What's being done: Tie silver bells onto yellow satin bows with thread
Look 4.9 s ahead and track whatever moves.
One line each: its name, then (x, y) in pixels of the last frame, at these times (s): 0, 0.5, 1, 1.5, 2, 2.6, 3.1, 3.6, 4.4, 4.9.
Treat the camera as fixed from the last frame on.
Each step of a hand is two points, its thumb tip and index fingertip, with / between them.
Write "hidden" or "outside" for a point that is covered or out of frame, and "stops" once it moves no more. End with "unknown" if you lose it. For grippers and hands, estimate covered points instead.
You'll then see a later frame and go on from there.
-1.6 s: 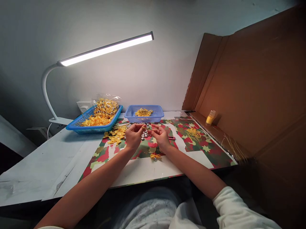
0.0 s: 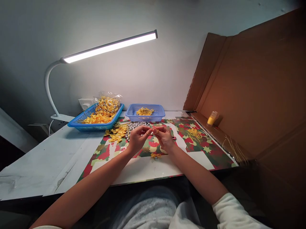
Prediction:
yellow satin bow: (155, 155) (155, 155) (155, 155) (155, 155) (155, 155) (155, 155) (157, 155) (156, 153) (157, 146) (157, 143)
thin thread: hidden hidden hidden (155, 133) (156, 133) (155, 132) (155, 133) (155, 142) hidden hidden
left hand: (153, 130)/(152, 132) (154, 131)/(153, 133) (151, 131)/(150, 134) (152, 133)/(151, 136) (154, 135)/(154, 135) (154, 134)/(154, 133) (156, 158)/(153, 155) (155, 157)/(151, 154) (157, 150)/(151, 150) (158, 146)/(153, 147)
right hand: (155, 129)/(156, 130) (155, 130)/(158, 126) (154, 133)/(156, 130) (156, 134)/(157, 138) (157, 134)/(159, 139) (157, 134)/(159, 138) (158, 132)/(162, 137) (158, 140)/(160, 145) (156, 141)/(154, 144) (160, 136)/(157, 138)

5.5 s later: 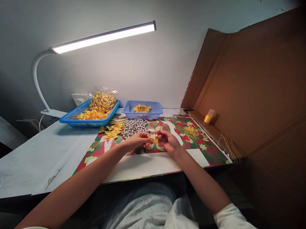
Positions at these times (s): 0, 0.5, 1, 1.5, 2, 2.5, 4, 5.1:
yellow satin bow: (154, 140) (156, 147) (154, 137) (154, 137) (153, 136) (154, 133) stops
left hand: (154, 142)/(149, 141) (157, 150)/(154, 146) (154, 139)/(151, 138) (156, 139)/(153, 138) (156, 139)/(153, 137) (153, 135)/(152, 133) (156, 138)/(153, 139) (154, 137)/(153, 139)
right hand: (159, 131)/(159, 132) (158, 131)/(158, 134) (160, 133)/(158, 136) (155, 137)/(156, 142) (156, 138)/(155, 142) (156, 137)/(153, 139) (157, 135)/(158, 142) (157, 135)/(154, 137)

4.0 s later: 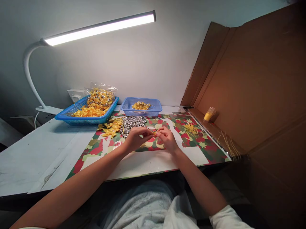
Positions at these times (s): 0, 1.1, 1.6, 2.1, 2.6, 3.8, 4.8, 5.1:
left hand: (155, 136)/(152, 137) (154, 135)/(152, 136) (154, 135)/(153, 136) (154, 135)/(151, 131) (155, 135)/(149, 133) (154, 133)/(150, 137) (150, 140)/(146, 143) (151, 139)/(147, 142)
right hand: (156, 132)/(157, 140) (156, 133)/(154, 135) (155, 132)/(154, 135) (156, 131)/(155, 133) (157, 131)/(155, 135) (158, 131)/(157, 137) (153, 136)/(153, 142) (153, 135)/(152, 139)

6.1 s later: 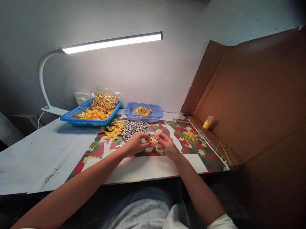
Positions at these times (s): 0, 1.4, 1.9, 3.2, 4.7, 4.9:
yellow satin bow: (153, 141) (151, 141) (153, 141) (144, 124) (147, 130) (148, 132)
thin thread: hidden (175, 120) (172, 108) (167, 131) (153, 133) (151, 134)
left hand: (150, 143)/(148, 145) (149, 144)/(147, 147) (153, 145)/(150, 146) (142, 125)/(137, 126) (147, 132)/(142, 133) (147, 134)/(143, 135)
right hand: (157, 136)/(157, 139) (192, 87)/(197, 92) (179, 75)/(186, 77) (188, 133)/(192, 136) (157, 132)/(157, 136) (155, 138)/(152, 139)

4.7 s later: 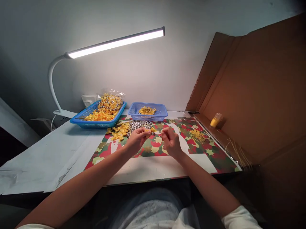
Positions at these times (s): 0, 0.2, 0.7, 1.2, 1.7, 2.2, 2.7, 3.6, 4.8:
yellow satin bow: (153, 130) (154, 132) (153, 132) (154, 132) (154, 134) (154, 134) (155, 134) (154, 134) (155, 137)
left hand: (152, 132)/(147, 133) (153, 134)/(149, 136) (152, 134)/(148, 136) (152, 135)/(148, 137) (153, 135)/(148, 137) (154, 137)/(149, 139) (154, 136)/(150, 137) (153, 136)/(149, 138) (155, 140)/(150, 142)
right hand: (163, 132)/(163, 135) (160, 138)/(158, 139) (161, 138)/(157, 139) (161, 138)/(157, 140) (161, 139)/(157, 140) (160, 139)/(156, 141) (159, 138)/(156, 140) (160, 139)/(157, 140) (155, 141)/(156, 143)

